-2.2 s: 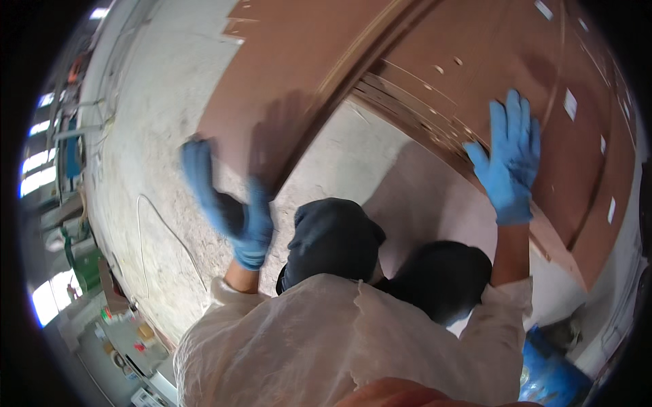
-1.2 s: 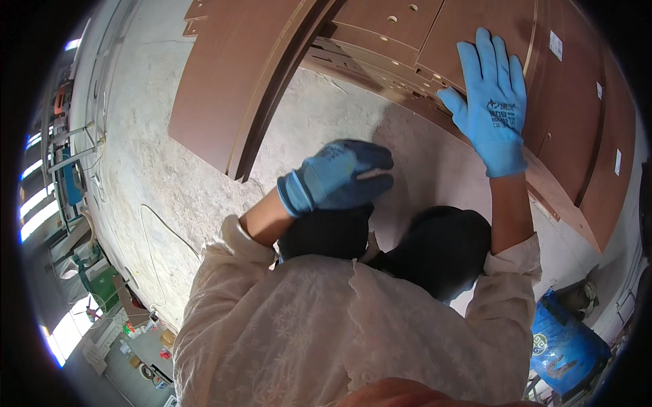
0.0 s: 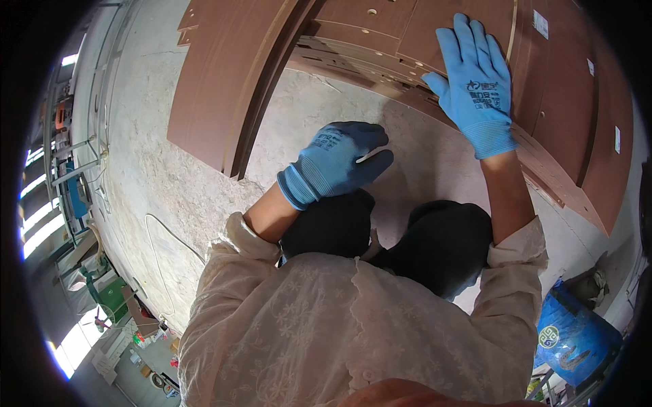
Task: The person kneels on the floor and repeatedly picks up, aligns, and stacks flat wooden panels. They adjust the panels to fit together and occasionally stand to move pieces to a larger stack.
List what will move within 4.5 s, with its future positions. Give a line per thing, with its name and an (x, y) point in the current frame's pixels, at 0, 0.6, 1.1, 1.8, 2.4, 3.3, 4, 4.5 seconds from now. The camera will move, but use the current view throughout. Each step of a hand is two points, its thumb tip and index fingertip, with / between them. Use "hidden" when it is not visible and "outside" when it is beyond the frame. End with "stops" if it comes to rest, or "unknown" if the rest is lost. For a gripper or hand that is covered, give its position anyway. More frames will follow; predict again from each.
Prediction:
left hand: (382, 160)/(385, 143) (337, 109)/(341, 93) (374, 72)/(386, 35) (405, 56)/(409, 32) (386, 55)/(386, 26) (398, 54)/(413, 36) (391, 52)/(409, 35) (389, 54)/(411, 34)

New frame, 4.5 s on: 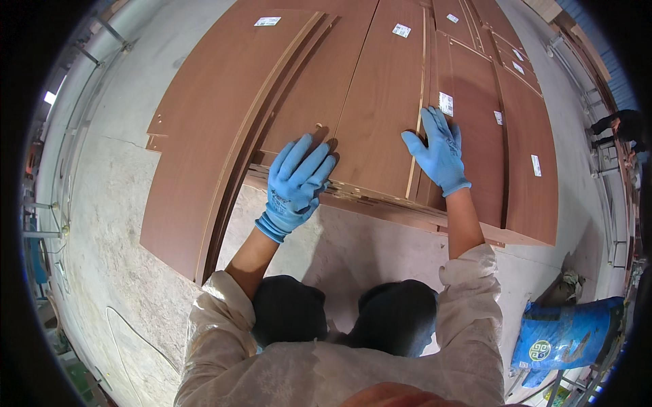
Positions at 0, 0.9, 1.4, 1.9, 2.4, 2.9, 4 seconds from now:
brown wooden panel with edge groove: (222, 117) (222, 117) (222, 117) (222, 117) (225, 120) (229, 119) (301, 116)
left hand: (320, 173)/(335, 156) (323, 175)/(335, 156) (323, 171)/(335, 154) (315, 194)/(318, 166) (153, 197)/(154, 192) (166, 195)/(166, 196) (173, 195)/(184, 199)
right hand: (408, 137)/(426, 113) (408, 140)/(423, 115) (399, 198)/(407, 164) (398, 202)/(407, 166) (263, 245)/(272, 215) (211, 230)/(235, 241) (371, 186)/(367, 182)

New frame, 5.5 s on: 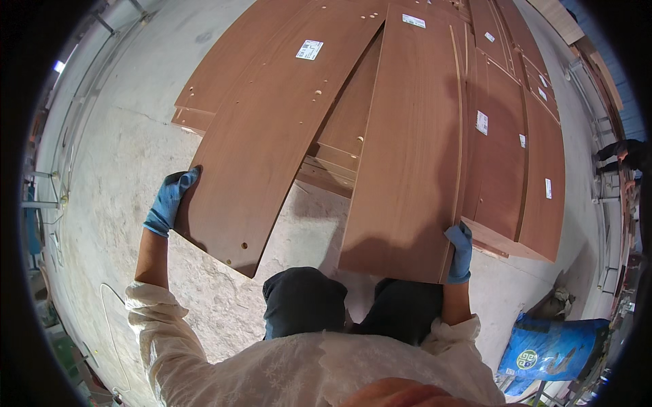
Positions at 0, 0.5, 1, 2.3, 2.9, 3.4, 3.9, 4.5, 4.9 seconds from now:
brown wooden panel with edge groove: (410, 127) (407, 133) (427, 116) stops
brown wooden panel with drilled holes: (275, 117) (278, 119) (281, 107) (509, 138) (515, 142) (520, 145) (509, 140) (501, 171) (506, 158)
left hand: (195, 173)/(200, 177) (196, 170)/(203, 175) (182, 166)/(191, 176) (485, 151)/(465, 161) (472, 166)/(458, 163) (507, 165)/(504, 136) (494, 143)/(482, 109) (504, 154)/(501, 133) (494, 162)/(480, 122)
right hand: (446, 228)/(448, 227) (440, 225)/(441, 222) (290, 195)/(289, 182) (525, 171)/(520, 167) (480, 237)/(504, 210) (470, 227)/(491, 210) (467, 230)/(489, 208) (465, 222)/(488, 204) (463, 225)/(488, 203)

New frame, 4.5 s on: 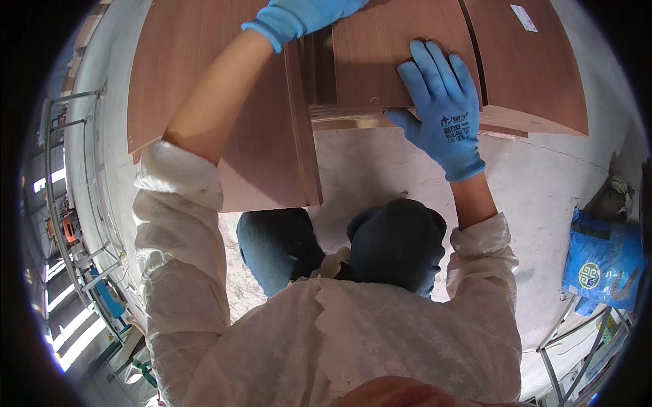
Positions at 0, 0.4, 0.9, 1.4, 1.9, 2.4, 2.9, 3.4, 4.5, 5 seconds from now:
brown wooden panel with drilled holes: (392, 15) outside outside outside outside outside (406, 6) (405, 8) (403, 29) (402, 32)
left hand: outside (387, 11)/outside (386, 1)/outside outside outside outside (388, 103)/(399, 48) (388, 103)/(401, 54) (349, 99)/(357, 54) (350, 100)/(356, 59)
right hand: (388, 106)/(403, 67) (389, 110)/(404, 66) (391, 109)/(405, 68) (393, 111)/(408, 67) (390, 108)/(407, 64) (391, 107)/(406, 61) (490, 111)/(513, 90) (476, 105)/(501, 85) stops

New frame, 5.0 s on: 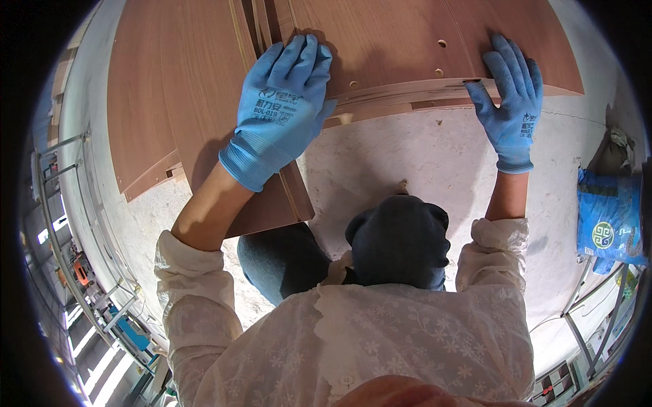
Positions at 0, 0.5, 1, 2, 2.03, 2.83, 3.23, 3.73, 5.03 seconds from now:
brown wooden panel with edge groove: (204, 76) (204, 76) (204, 76) (204, 76) (204, 76) (204, 76) (213, 69) (222, 66) (239, 58)
brown wooden panel with drilled holes: (367, 15) (368, 15) (367, 14) (366, 12) (366, 12) outside stops
left hand: (325, 99)/(322, 54) (324, 102)/(323, 53) (325, 103)/(325, 56) (321, 101)/(326, 53) (320, 101)/(325, 53) (180, 145)/(165, 134) (212, 159)/(215, 168) (220, 164)/(228, 166) (237, 162)/(240, 169)
right hand: (464, 78)/(484, 51) (459, 76)/(464, 47) (459, 76)/(462, 49) (460, 77)/(462, 51) (460, 76)/(462, 52) (383, 141)/(382, 116) (294, 176)/(312, 177) (311, 193)/(335, 193) (335, 191)/(354, 195)

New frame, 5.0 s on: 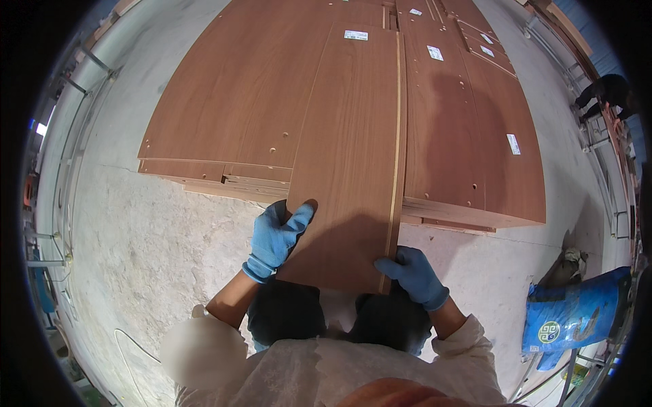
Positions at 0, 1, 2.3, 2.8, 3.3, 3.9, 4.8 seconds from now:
brown wooden panel with edge groove: (351, 132) (345, 138) (341, 137) (348, 134) (355, 145) (353, 146) (335, 132)
left hand: (308, 209)/(299, 215) (299, 206)/(296, 206) (295, 205)/(290, 202) (305, 208)/(300, 207) (315, 206)/(302, 185) (312, 208)/(301, 187) (294, 211)/(299, 194)
right hand: (379, 261)/(383, 270) (374, 263)/(380, 269) (370, 261)/(377, 266) (375, 263)/(386, 269) (400, 259)/(398, 259) (401, 261)/(400, 258) (382, 259)/(385, 255)

